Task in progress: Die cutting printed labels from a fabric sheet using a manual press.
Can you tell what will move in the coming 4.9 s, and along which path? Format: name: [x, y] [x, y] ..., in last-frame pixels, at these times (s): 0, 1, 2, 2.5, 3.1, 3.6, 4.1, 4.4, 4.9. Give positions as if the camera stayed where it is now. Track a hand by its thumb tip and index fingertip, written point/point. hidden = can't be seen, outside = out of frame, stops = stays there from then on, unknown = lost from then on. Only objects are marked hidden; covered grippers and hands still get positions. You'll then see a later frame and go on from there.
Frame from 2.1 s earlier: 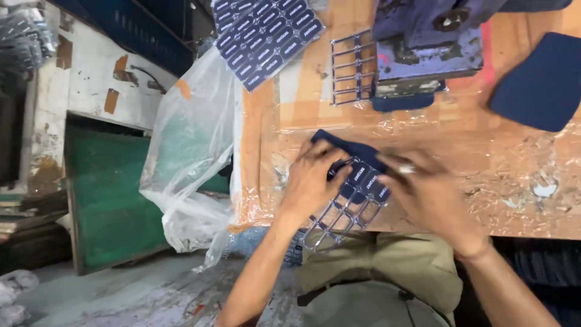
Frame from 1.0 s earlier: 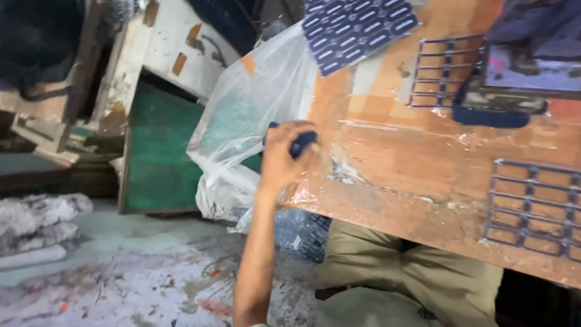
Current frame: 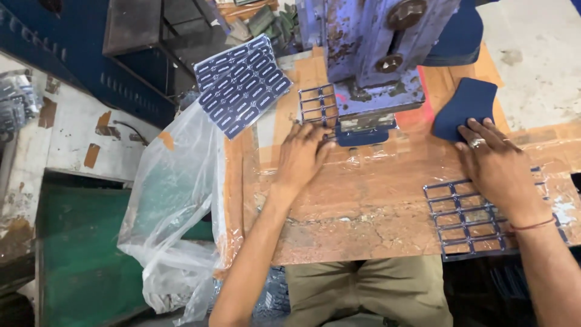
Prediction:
cut-out label sheet: [486, 216] [486, 216] [280, 147] [321, 127] [318, 125] stops
cut-out label sheet: [320, 105] [243, 197] [243, 197] [243, 197] [243, 197] [243, 197] [251, 179] [260, 218] [333, 225]
navy fabric piece: [363, 136] [363, 136] [363, 136] [363, 136] [363, 136] [363, 136] [267, 190] [273, 225] [353, 195]
navy fabric piece: [466, 111] [365, 129] stops
left hand: [335, 145]/[328, 133] [359, 170]/[351, 140] [364, 187]/[352, 166] [366, 183]/[347, 143] [360, 175]/[345, 142] [360, 174]/[345, 142] [269, 173]/[238, 143] [256, 210]/[246, 199] [347, 194]/[340, 187]
right hand: [459, 145]/[464, 131] [363, 171]/[370, 140] [343, 160]/[335, 143] [379, 139]/[380, 129] [375, 144]/[376, 134] [377, 144]/[377, 132] [414, 191]/[415, 181] [387, 234]/[386, 196] [369, 183]/[365, 175]

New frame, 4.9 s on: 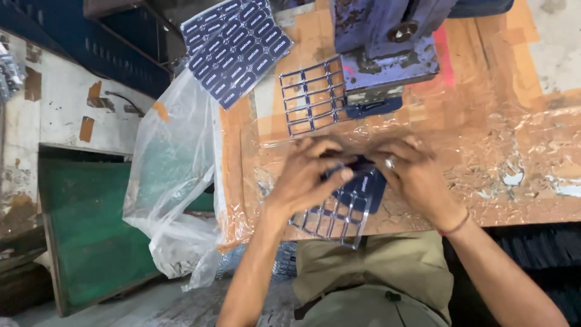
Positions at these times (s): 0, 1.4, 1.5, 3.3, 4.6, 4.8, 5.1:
cut-out label sheet: [320, 95] [301, 100] [317, 104] [240, 175] stops
cut-out label sheet: [336, 207] [499, 157] [498, 166] [539, 179] [339, 137] [340, 137] [341, 133]
navy fabric piece: [374, 107] [374, 107] [378, 112] [258, 154] stops
left hand: [352, 176]/[344, 167] [341, 129]/[338, 115] [350, 140]/[349, 135] [367, 154]/[353, 121] [347, 148]/[350, 125] [349, 149]/[352, 124] [330, 167]/[323, 138]
right hand: [376, 163]/[372, 154] [563, 164]/outside [520, 105]/[553, 75] [567, 204]/[554, 203] [382, 132]/[386, 114] [385, 132]/[389, 125] [407, 156]/[403, 143]

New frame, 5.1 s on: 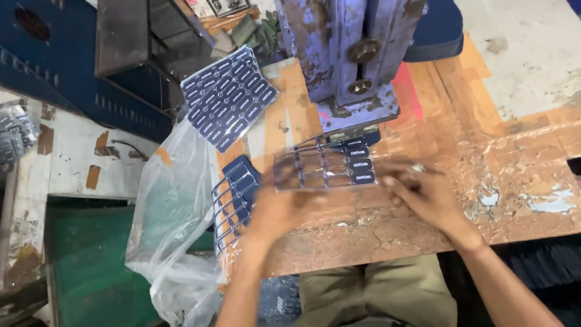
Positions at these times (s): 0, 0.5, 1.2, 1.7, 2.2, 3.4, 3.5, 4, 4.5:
cut-out label sheet: [232, 207] [287, 246] [297, 252] [394, 211] [456, 185] [488, 183] [488, 183] [488, 183] [518, 199]
cut-out label sheet: [327, 165] [327, 165] [327, 165] [327, 165] [327, 165] [261, 230] [262, 222] [249, 229] [249, 229]
navy fabric piece: [243, 177] [300, 223] [279, 233] [232, 232] hidden hidden hidden hidden hidden
navy fabric piece: [358, 139] [358, 139] [358, 139] [358, 139] [358, 139] [257, 174] [253, 169] [249, 174] [249, 174]
navy fabric piece: hidden hidden hidden hidden hidden [437, 142] [389, 178] [353, 137] [353, 138]
left hand: [319, 197]/[311, 171] [304, 206]/[288, 184] [299, 202]/[307, 207] [300, 227]/[292, 211] [286, 148]/[265, 121] [258, 202]/[245, 192] [254, 187]/[211, 160] [350, 179]/[336, 146] [351, 178]/[337, 149]
right hand: [390, 183]/[386, 171] [343, 222]/[335, 201] [336, 270]/[330, 262] unknown

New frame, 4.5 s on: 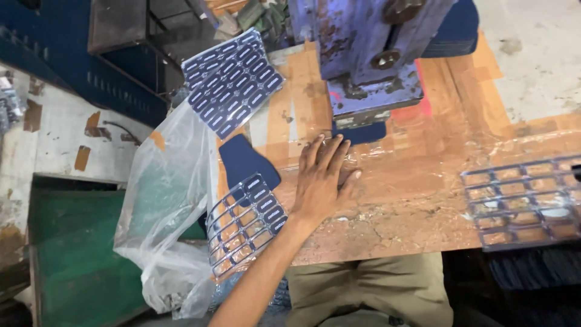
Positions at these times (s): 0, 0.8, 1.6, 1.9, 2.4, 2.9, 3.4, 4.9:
cut-out label sheet: [527, 204] [314, 130] [318, 126] [314, 118] stops
left hand: [358, 174]/[345, 143] [367, 183]/[354, 146] [371, 171]/[346, 132] [365, 172]/[348, 138] [366, 172]/[348, 136] [367, 168]/[348, 131] [365, 171]/[347, 136] [363, 170]/[349, 136]
right hand: [526, 204]/[540, 199] [376, 130]/[372, 123] [373, 128]/[381, 131] [391, 149]/[394, 134] [377, 161]/[380, 131] [375, 160]/[379, 132] [376, 161]/[377, 131] [375, 163]/[384, 131]

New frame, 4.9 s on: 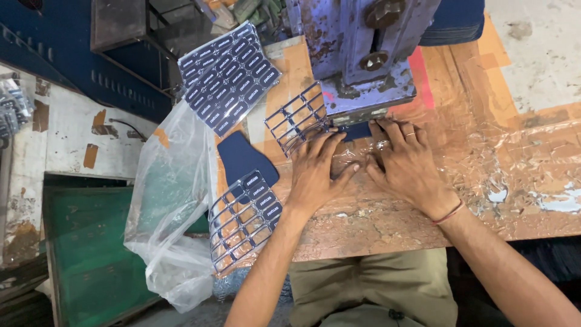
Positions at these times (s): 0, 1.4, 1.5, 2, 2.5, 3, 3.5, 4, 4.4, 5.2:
cut-out label sheet: [244, 220] [244, 220] [244, 220] [244, 220] [244, 220] [244, 220] [244, 220] [244, 220] [293, 226] [377, 284]
navy fabric piece: [246, 162] [246, 162] [246, 162] [246, 162] [246, 162] [246, 162] [246, 162] [246, 162] [284, 176] [290, 193]
left hand: [356, 167]/[341, 133] [357, 168]/[341, 131] [356, 168]/[341, 132] [357, 166]/[342, 132] [357, 167]/[343, 132] [357, 168]/[341, 134] [356, 168]/[342, 133] [345, 179]/[337, 146] [296, 204]/[283, 194] [330, 224]/[325, 205]
right hand: [368, 160]/[377, 128] [368, 157]/[375, 124] [368, 156]/[375, 124] [369, 158]/[377, 125] [367, 159]/[376, 124] [364, 161]/[375, 135] [367, 159]/[377, 123] [391, 174]/[393, 145] [376, 198]/[373, 180] [423, 248]/[414, 249]

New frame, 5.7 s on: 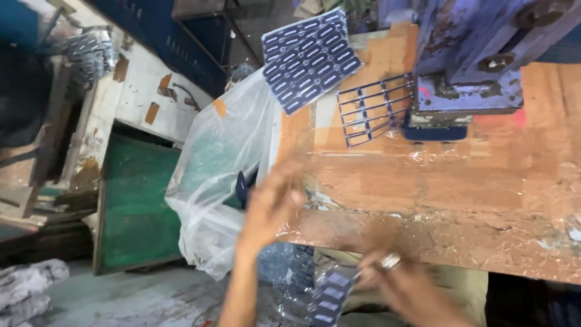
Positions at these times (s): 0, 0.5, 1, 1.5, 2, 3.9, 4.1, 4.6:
cut-out label sheet: [378, 109] [378, 109] [378, 109] [372, 94] [325, 169] [296, 158] stops
cut-out label sheet: [318, 292] [484, 196] [478, 196] [546, 194] [543, 204] [567, 237] [366, 183] [385, 135]
navy fabric piece: [434, 133] [434, 133] [434, 133] [437, 123] [366, 170] [319, 150] stops
navy fabric piece: hidden hidden hidden hidden [568, 2] [428, 124] stops
left hand: [303, 194]/[304, 166] [464, 274]/[480, 226] [447, 265]/[450, 257] [406, 131]/[405, 114] [353, 214]/[346, 184] [414, 170]/[408, 136] [406, 182]/[405, 137] [395, 161]/[388, 158]
right hand: [367, 271]/[368, 275] [482, 285]/[476, 278] [410, 282]/[410, 260] [562, 205]/[557, 207] [552, 51]/[567, 24] [573, 259]/[563, 229] [427, 172]/[419, 156] [432, 145]/[439, 130]

